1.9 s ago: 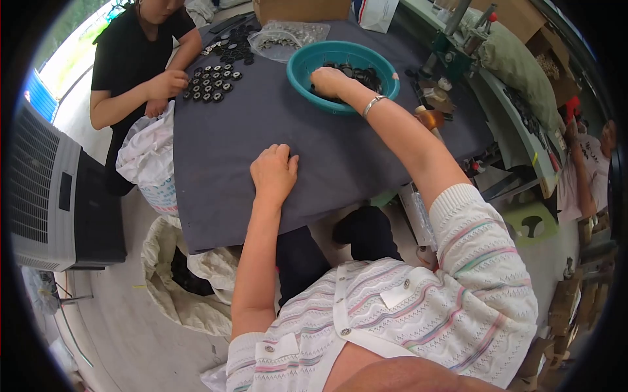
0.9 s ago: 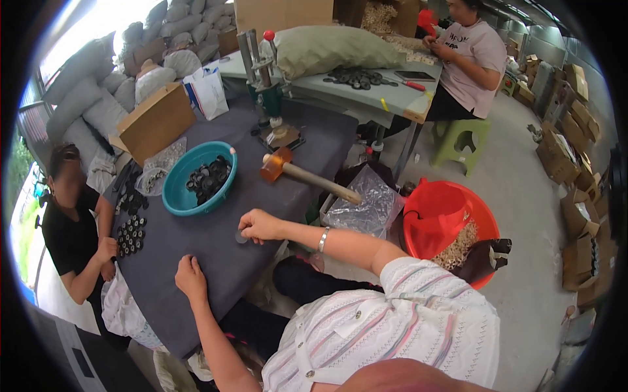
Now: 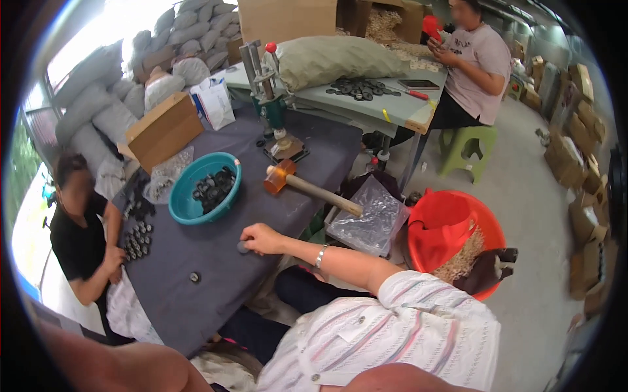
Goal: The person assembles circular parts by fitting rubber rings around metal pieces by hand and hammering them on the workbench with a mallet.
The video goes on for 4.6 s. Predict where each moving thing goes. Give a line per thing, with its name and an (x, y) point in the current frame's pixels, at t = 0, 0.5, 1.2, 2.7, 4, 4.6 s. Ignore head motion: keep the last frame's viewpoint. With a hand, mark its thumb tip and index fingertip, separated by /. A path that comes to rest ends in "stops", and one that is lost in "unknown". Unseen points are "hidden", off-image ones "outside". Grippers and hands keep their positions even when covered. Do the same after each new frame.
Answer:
thin black round cap: (242, 247) (241, 246) (249, 252) (245, 248) (243, 251) (235, 286)
black wheel with metal bearing: (195, 277) (195, 277) (195, 277) (194, 278) (198, 291) (217, 293)
left hand: (71, 295)/(38, 255) (55, 280)/(24, 236) unknown
right hand: (245, 247)/(243, 246) (242, 246)/(239, 244) (246, 248)/(244, 246) (247, 245)/(244, 244) (248, 246)/(244, 244) (242, 283)/(234, 278)

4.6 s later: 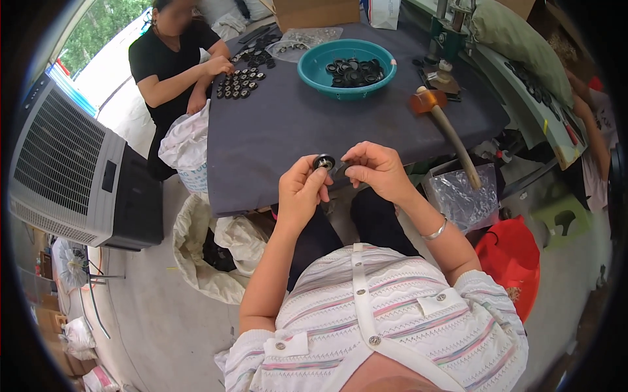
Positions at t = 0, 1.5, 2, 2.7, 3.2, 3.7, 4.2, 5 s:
teal plastic basin of black caps: (346, 69) (346, 69) (346, 69) (346, 69) (346, 69) (346, 69) (356, 61) (367, 58)
thin black round cap: (339, 170) (339, 207) (333, 205) (311, 202) (213, 236) hidden hidden hidden
black wheel with metal bearing: (324, 164) (336, 214) (331, 212) (307, 209) (211, 238) hidden hidden hidden
left hand: (321, 167)/(328, 163) (343, 221)/(337, 207) (336, 214)/(331, 205) (315, 214)/(312, 207) (210, 235)/(215, 239) (202, 214)/(199, 210) (247, 156)/(244, 152) (243, 127)/(241, 125)
right hand: (349, 171)/(344, 161) (344, 223)/(340, 203) (339, 217)/(336, 199) (319, 212)/(311, 197) (348, 158)/(344, 156) (388, 116)/(391, 104) (369, 83)/(369, 84) (457, 142)/(464, 138)

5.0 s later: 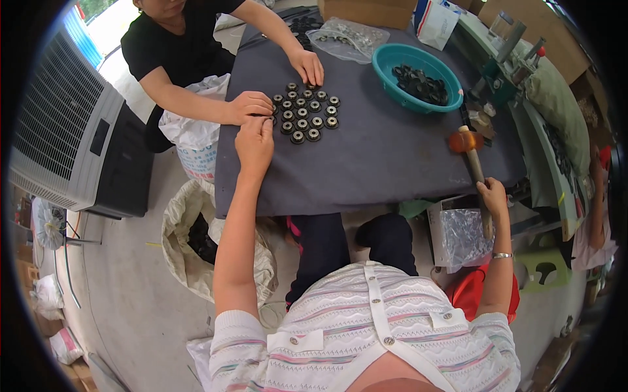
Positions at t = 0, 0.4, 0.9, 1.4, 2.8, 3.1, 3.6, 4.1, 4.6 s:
orange-headed mallet with wooden handle: (476, 171) (464, 170) (313, 113) (296, 113) (314, 73) (316, 83) (338, 88) (319, 98) (311, 104)
left hand: (271, 120)/(268, 117) (255, 120)/(256, 120) (230, 105)/(241, 98) (229, 106)/(240, 99) (234, 106)/(241, 102) stops
right hand: (477, 185)/(483, 182) (463, 188)/(461, 181) (330, 138)/(309, 101) (309, 130)/(286, 101) (319, 90)/(303, 59) (323, 99)/(305, 70) (343, 103)/(328, 75) (334, 114)/(311, 87) (329, 124)/(305, 97)

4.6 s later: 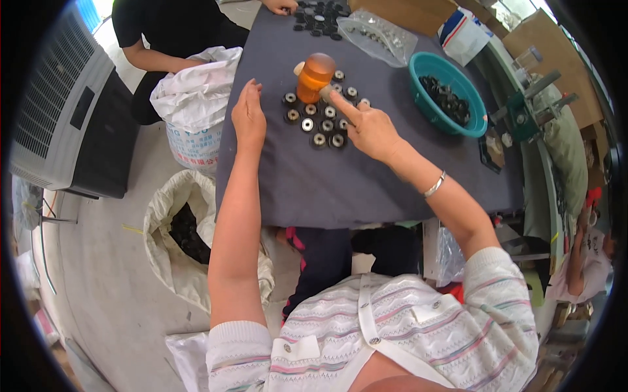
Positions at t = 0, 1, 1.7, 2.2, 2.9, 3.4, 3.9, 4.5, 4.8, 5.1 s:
orange-headed mallet with wooden handle: (337, 101) (364, 92) (353, 105) (370, 85) (381, 105) (380, 103) (358, 110) (384, 111) (418, 139) (420, 137)
left hand: (252, 85)/(255, 80) (248, 87)/(252, 82) (248, 87)/(253, 82) (247, 86)/(252, 81) (246, 87)/(251, 81) (246, 85)/(251, 81) (248, 84)/(253, 80) (253, 85)/(258, 82) (283, 103)/(283, 97) (307, 120)/(310, 110)
right hand: (355, 129)/(335, 93) (377, 122)/(364, 80) (370, 129)/(354, 92) (377, 109)/(368, 71) (387, 123)/(378, 87) (386, 126)/(378, 89) (373, 134)/(358, 97) (393, 142)/(388, 99) (415, 157)/(421, 125) (421, 156)/(427, 130)

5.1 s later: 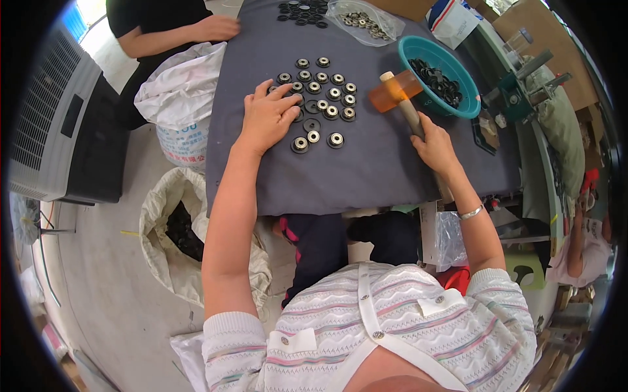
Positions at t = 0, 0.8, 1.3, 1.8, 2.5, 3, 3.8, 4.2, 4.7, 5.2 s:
orange-headed mallet with wooden handle: (410, 118) (408, 111) (408, 111) (408, 111) (408, 111) (408, 111) (408, 111) (408, 111) (408, 117) (330, 95)
left hand: (292, 107)/(296, 97) (282, 107)/(286, 96) (275, 107)/(277, 98) (277, 106)/(278, 96) (276, 105)/(275, 94) (285, 108)/(288, 99) (296, 117)/(300, 109) (295, 107)/(297, 96) (300, 105)/(299, 95) (267, 82)/(265, 79)
right hand: (413, 137)/(417, 110) (322, 110)/(326, 103) (315, 107)/(317, 102) (318, 110)/(319, 104) (320, 127)/(316, 118) (320, 127)/(320, 127) (313, 111)/(314, 107) (346, 103)/(344, 91) (411, 138)/(414, 126) (350, 117)/(328, 86)

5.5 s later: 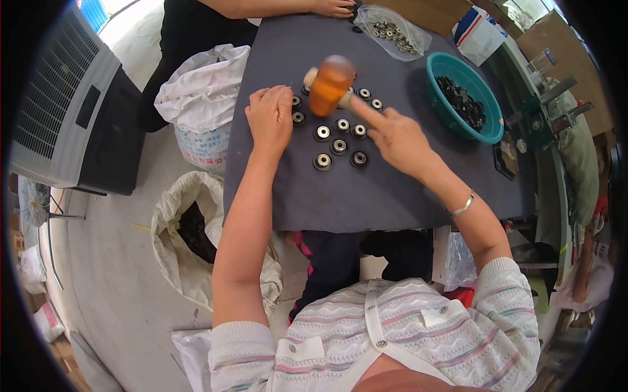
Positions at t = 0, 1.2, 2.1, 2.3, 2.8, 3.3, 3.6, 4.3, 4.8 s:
orange-headed mallet with wooden handle: (357, 107) (355, 131) (372, 126) (383, 110) (368, 130) (387, 115) (387, 113) (397, 107) (408, 82)
left hand: (290, 94)/(289, 90) (286, 90)/(291, 85) (282, 91)/(288, 88) (280, 89)/(287, 87) (278, 91)/(284, 90) (278, 87)/(284, 88) (276, 87)/(284, 87) stops
right hand: (375, 132)/(356, 97) (374, 156)/(356, 120) (388, 153)/(372, 116) (391, 147)/(378, 107) (383, 154)/(369, 118) (400, 140)/(389, 103) (402, 135)/(394, 97) (405, 127)/(399, 91) (414, 116)/(409, 77)

